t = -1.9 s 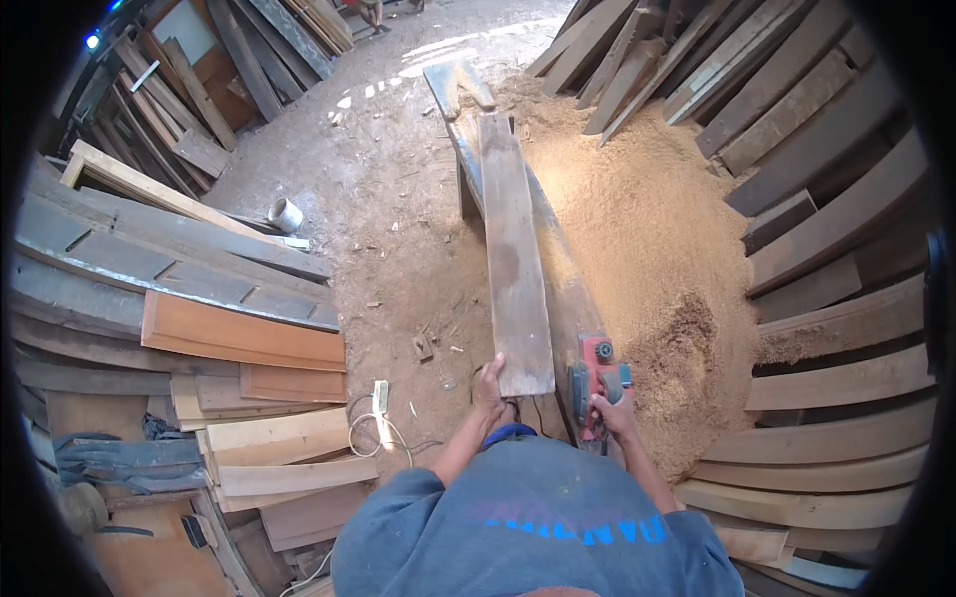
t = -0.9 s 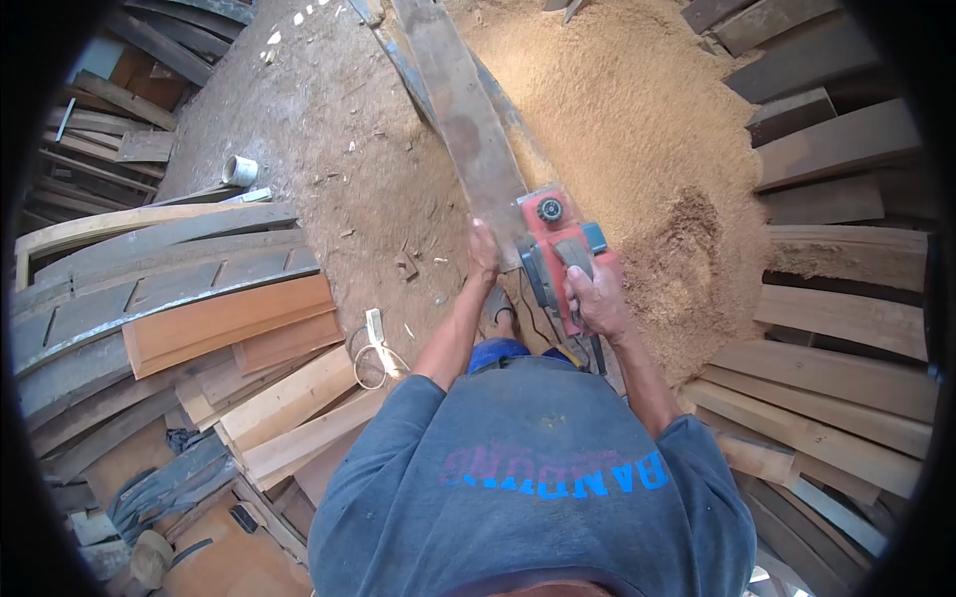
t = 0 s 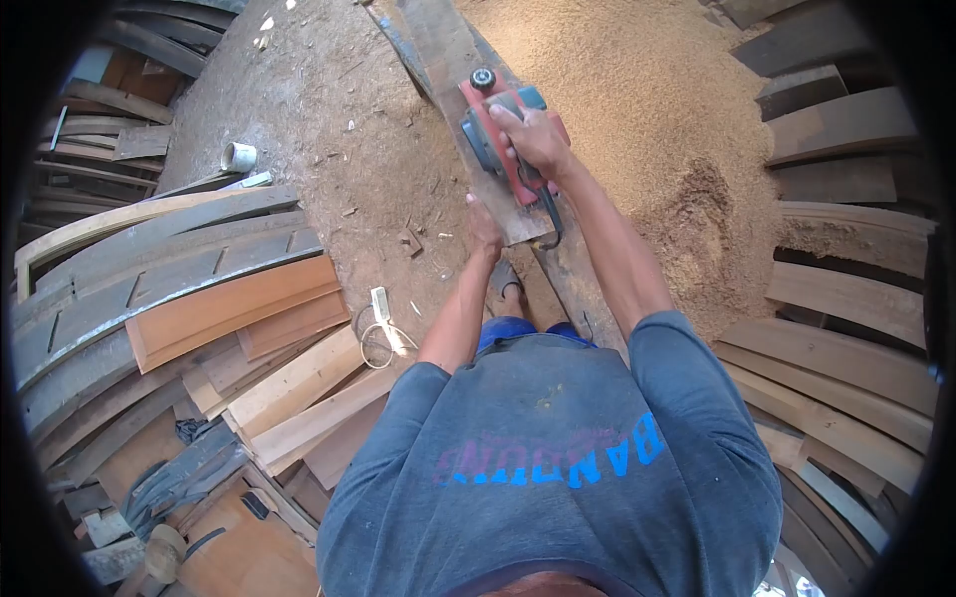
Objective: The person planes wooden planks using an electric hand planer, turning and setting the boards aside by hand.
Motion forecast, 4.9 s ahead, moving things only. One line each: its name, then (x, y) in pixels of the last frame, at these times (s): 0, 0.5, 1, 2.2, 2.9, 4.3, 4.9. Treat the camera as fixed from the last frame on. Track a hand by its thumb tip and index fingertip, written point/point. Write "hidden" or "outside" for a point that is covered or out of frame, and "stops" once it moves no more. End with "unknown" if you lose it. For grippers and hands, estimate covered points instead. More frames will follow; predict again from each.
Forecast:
red and teal electric hand planer: (503, 131) (541, 254) (475, 107) (488, 99) (479, 103) (458, 117) (497, 224)
long weathered wooden plank: (460, 87) (473, 106) (458, 89) (458, 78) (450, 71) (456, 81) (468, 95)
left hand: (470, 193)/(492, 189) (456, 201)/(489, 182) (459, 203)/(487, 187) (469, 186)/(496, 181) (473, 182)/(500, 176) (456, 213)/(493, 214) (452, 221)/(492, 212)
right hand: (494, 109)/(496, 127) (543, 280)/(546, 269) (456, 82)/(467, 104) (480, 77)/(483, 101) (469, 79)/(471, 97) (445, 98)/(445, 109) (492, 243)/(503, 237)

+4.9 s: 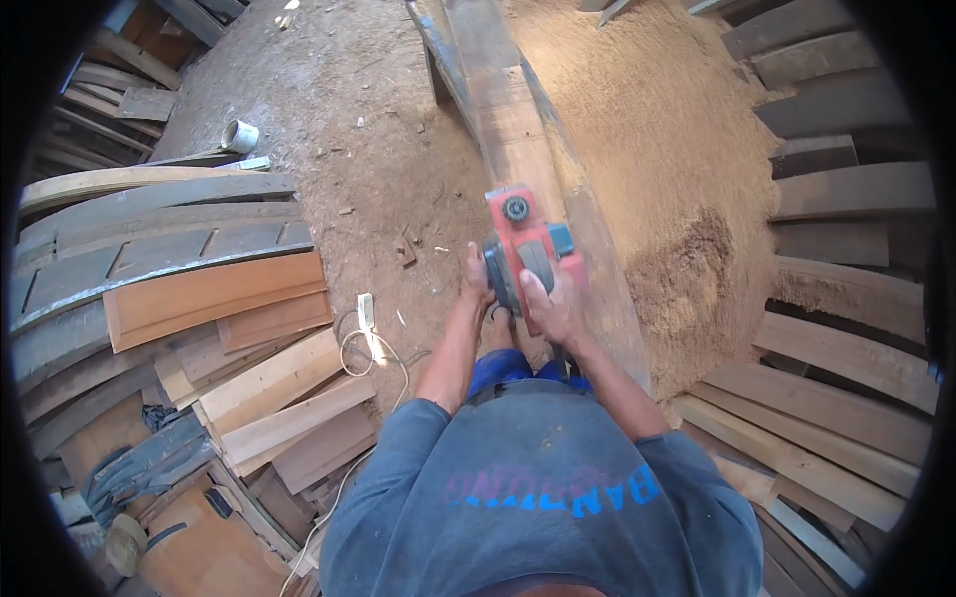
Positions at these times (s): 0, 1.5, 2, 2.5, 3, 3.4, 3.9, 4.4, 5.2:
red and teal electric hand planer: (529, 254) (550, 242) (494, 43) (531, 113) (585, 273) (530, 87) (518, 72) (562, 295) (532, 264)
left hand: (468, 240)/(509, 236) (476, 217)/(507, 210) (502, 208)/(490, 198) (501, 205)/(509, 203) (493, 204)/(513, 202) (498, 207)/(509, 216) (500, 208)/(499, 209) (475, 216)/(516, 212) (473, 236)/(510, 234)
right hand: (525, 274)/(531, 267) (544, 254)/(550, 257) (483, 15)/(488, 41) (526, 87)/(531, 113) (583, 301)/(582, 293) (521, 67)/(522, 96) (509, 46)/(509, 66) (562, 327)/(563, 309) (533, 276)/(532, 270)

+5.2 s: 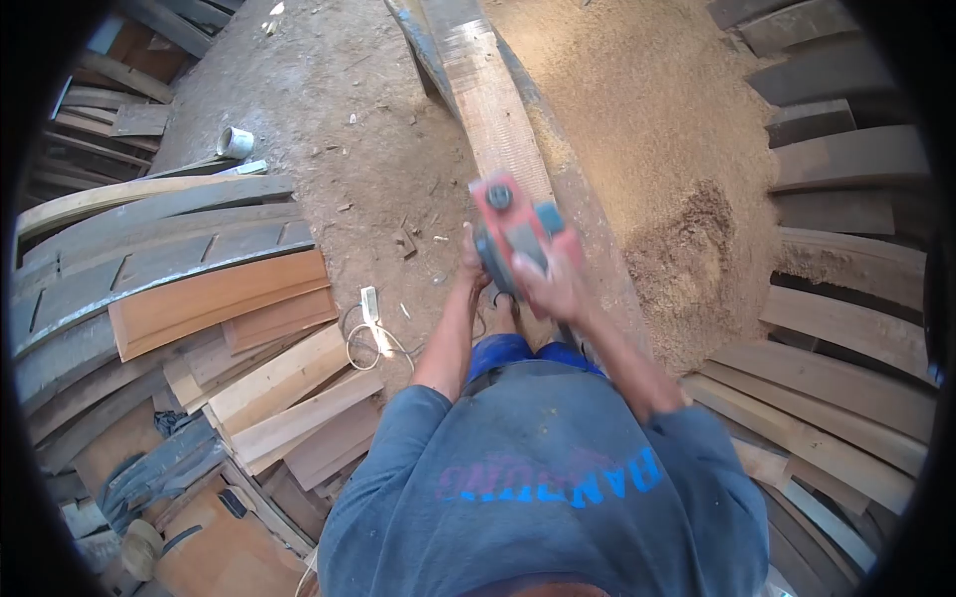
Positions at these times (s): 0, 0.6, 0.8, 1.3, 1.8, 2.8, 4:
red and teal electric hand planer: (517, 242) (451, 54) (452, 49) (542, 261) (494, 103) (579, 277) (531, 230)
long weathered wooden plank: (491, 107) (488, 106) (488, 106) (488, 106) (477, 77) (489, 105) (488, 98)
left hand: (462, 220)/(501, 217) (469, 218)/(502, 228) (468, 226)/(501, 229) (464, 211)/(495, 211) (474, 194)/(505, 182) (479, 193)/(506, 191) (464, 207)/(508, 207)
right hand: (517, 254)/(518, 248) (432, 26)/(443, 53) (437, 22)/(448, 45) (541, 282)/(543, 275) (486, 89)/(490, 111) (577, 304)/(581, 284) (526, 251)/(531, 244)

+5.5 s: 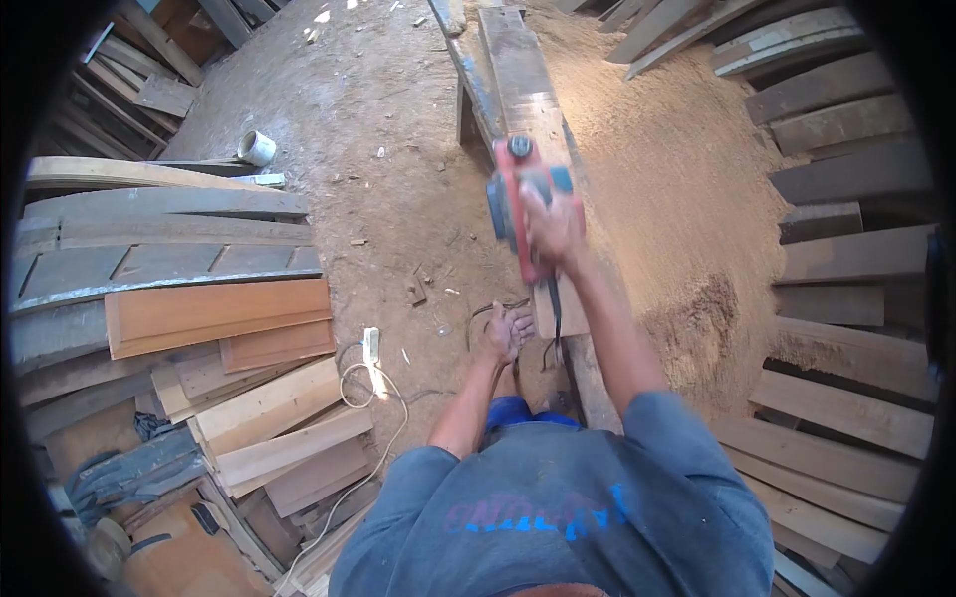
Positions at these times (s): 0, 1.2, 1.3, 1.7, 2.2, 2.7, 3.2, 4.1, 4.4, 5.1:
red and teal electric hand planer: (530, 201) (575, 361) (571, 352) (568, 350) (559, 389) (557, 391) (561, 382) (639, 431) (637, 407) (634, 394)
long weathered wooden plank: (538, 146) (538, 146) (538, 146) (538, 146) (538, 146) (538, 146) (538, 146) (538, 146) (540, 171) (552, 153)
left hand: (494, 299)/(532, 310) (453, 437)/(458, 437) (447, 433)/(455, 432) (462, 490)/(459, 486) (465, 503)/(463, 499) (465, 510)/(466, 503) (457, 504)/(460, 501) (541, 320)/(507, 301) (558, 287)/(534, 274) (430, 282)/(408, 237)
right hand: (525, 188)/(526, 211) (581, 333)/(575, 319) (581, 323)/(572, 296) (576, 291)/(577, 308) (537, 323)/(545, 344) (523, 326)/(534, 347) (564, 333)/(565, 344) (633, 434)/(635, 432) (631, 426)/(634, 419) (640, 301)/(649, 289)

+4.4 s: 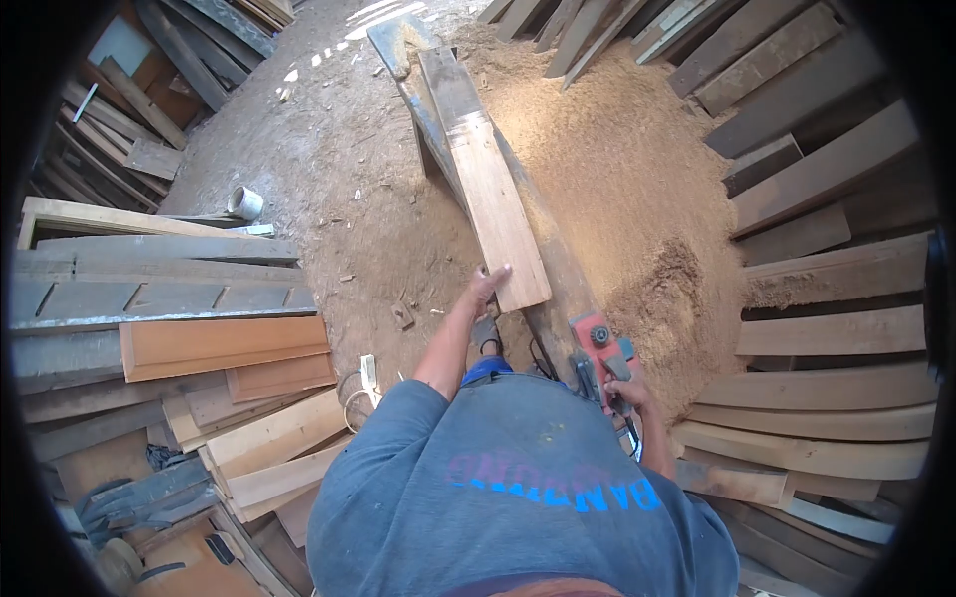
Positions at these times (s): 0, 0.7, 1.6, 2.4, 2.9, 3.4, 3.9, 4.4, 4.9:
long weathered wooden plank: (481, 176) (487, 155) (494, 176) (492, 165) (475, 153) (467, 152) (466, 157) (463, 161) (471, 117)
left hand: (510, 267)/(493, 266) (401, 280)/(379, 245) (474, 181)/(439, 170) (519, 238)/(503, 228) (469, 191)/(484, 193) (456, 256)/(491, 246) (467, 258)/(494, 245) (472, 266)/(495, 255) (428, 206)/(466, 176)
right hand: (608, 386)/(609, 380) (584, 264)/(593, 255) (616, 267)/(641, 232) (601, 275)/(595, 286) (537, 258)/(527, 272) (555, 266)/(534, 270) (513, 244)/(503, 221) (531, 257)/(529, 255) (621, 373)/(625, 360)

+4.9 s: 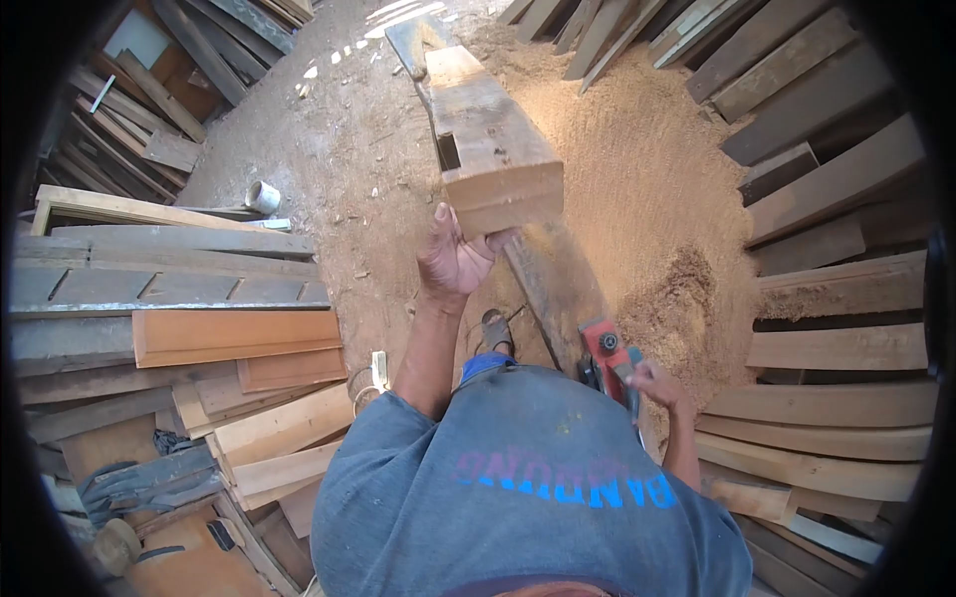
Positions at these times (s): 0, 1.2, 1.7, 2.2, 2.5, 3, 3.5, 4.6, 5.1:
red and teal electric hand planer: (612, 366) (589, 317) (521, 241) (507, 216) (540, 312) (501, 230) (509, 240) (478, 155) (544, 321)
long weathered wooden plank: (481, 119) (506, 182) (497, 161) (494, 164) (509, 194) (495, 173) stops
left hand: (436, 207)/(475, 178) (497, 286)/(518, 293) (498, 291)/(526, 296) (498, 297)/(527, 308) (495, 302)/(528, 302) (495, 302)/(527, 306) (493, 307)/(525, 314) (461, 327)/(483, 331) (495, 305)/(522, 307)
right hand: (628, 380)/(632, 367) (596, 327)/(591, 339) (522, 243)/(526, 248) (503, 199)/(502, 213) (540, 322)/(541, 325) (496, 218)/(501, 235) (507, 229)/(507, 242) (471, 131)/(477, 151) (545, 335)/(547, 331)

